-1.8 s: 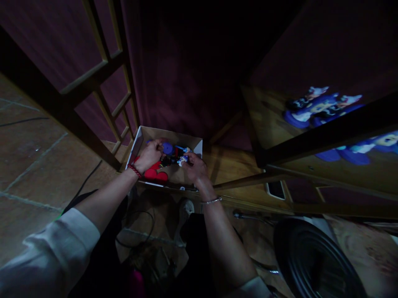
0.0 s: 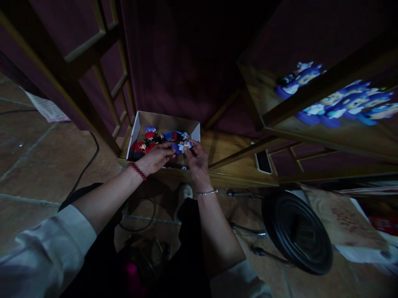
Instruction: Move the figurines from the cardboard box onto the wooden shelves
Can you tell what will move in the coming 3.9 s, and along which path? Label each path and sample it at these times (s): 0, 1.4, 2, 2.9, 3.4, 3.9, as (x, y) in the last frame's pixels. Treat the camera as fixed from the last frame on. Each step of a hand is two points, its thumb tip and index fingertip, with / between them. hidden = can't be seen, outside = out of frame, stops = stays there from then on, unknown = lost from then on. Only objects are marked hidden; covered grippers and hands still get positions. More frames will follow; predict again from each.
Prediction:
small purple and white figurine: (185, 147) (182, 137) (183, 142) (181, 145) (183, 150) (184, 152)
left hand: (177, 151)/(178, 145) (176, 143)/(176, 137) (176, 146)/(176, 139) (176, 149)/(176, 143) (177, 156)/(180, 151) (178, 156)/(181, 152)
right hand: (186, 147)/(187, 140) (183, 139)/(185, 133) (182, 143)/(185, 138) (180, 147)/(184, 141) (182, 152)/(182, 146) (185, 154)/(182, 147)

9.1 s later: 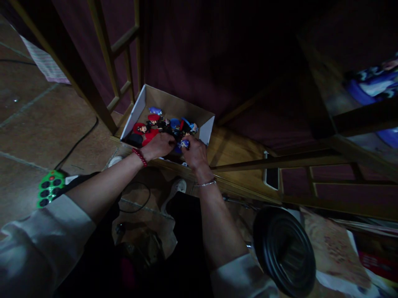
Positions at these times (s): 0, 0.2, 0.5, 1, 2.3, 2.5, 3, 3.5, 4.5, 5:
small purple and white figurine: (185, 143) (184, 144) (184, 145) (184, 144) (186, 143) (187, 142) (188, 141) (190, 138) stops
round purple figurine base: (178, 150) (177, 150) (177, 150) (177, 149) (177, 149) (178, 149) (179, 146) (180, 140) stops
left hand: (173, 146)/(177, 147) (173, 146)/(177, 148) (173, 146)/(175, 148) (172, 145)/(174, 148) (172, 141)/(175, 143) (174, 142)/(177, 143) (173, 139)/(180, 139) (177, 139)/(181, 134) (181, 138)/(182, 134) (182, 139)/(183, 135)
right hand: (185, 146)/(181, 141) (185, 147)/(181, 141) (185, 147)/(181, 141) (184, 146)/(180, 141) (183, 146)/(183, 141) (184, 146)/(183, 140) (184, 144)/(186, 138) (186, 141)/(188, 134) stops

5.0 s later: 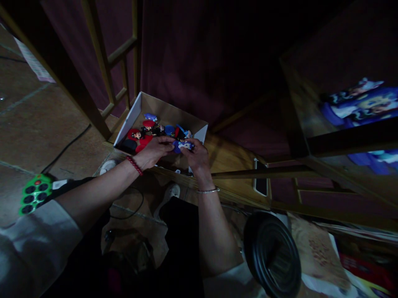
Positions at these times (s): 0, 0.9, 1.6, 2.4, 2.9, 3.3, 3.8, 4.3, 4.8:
round purple figurine base: (176, 147) (176, 147) (175, 150) (174, 154) (174, 156) (174, 156) (173, 156) hidden hidden
left hand: (176, 146)/(177, 142) (176, 147)/(177, 143) (175, 149)/(177, 146) (173, 156)/(177, 152) (170, 154)/(176, 152) (169, 151)/(173, 150) (168, 151)/(171, 150) (167, 151)/(170, 153) (167, 152)/(172, 154)
right hand: (182, 147)/(184, 141) (181, 148)/(182, 142) (181, 150)/(181, 143) (180, 154)/(177, 148) stops

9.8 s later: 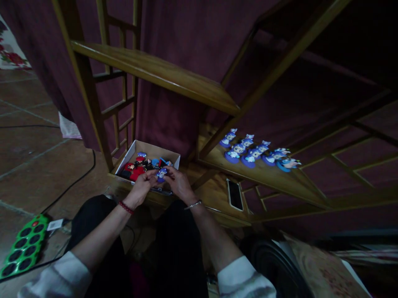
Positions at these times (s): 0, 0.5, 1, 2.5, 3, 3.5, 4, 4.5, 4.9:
small purple and white figurine: (162, 173) (173, 179) (212, 190) (277, 198) (287, 192) (295, 180) (284, 173) (279, 171) (275, 167)
round purple figurine base: (160, 180) (172, 188) (205, 198) (269, 202) (279, 197) (290, 187) (278, 179) (275, 176) (271, 172)
left hand: (160, 176)/(160, 172) (172, 187)/(171, 181) (216, 213)/(209, 189) (280, 214)/(277, 198) (276, 201)/(279, 189) (284, 187)/(288, 185) (274, 182)/(282, 179) (281, 187)/(284, 184) (281, 190)/(280, 187)
right hand: (163, 177)/(161, 169) (177, 185)/(171, 173) (207, 201)/(209, 180) (273, 207)/(272, 188) (292, 199)/(283, 190) (291, 195)/(289, 180) (277, 184)/(277, 176) (273, 181)/(274, 175) (272, 177)/(271, 170)

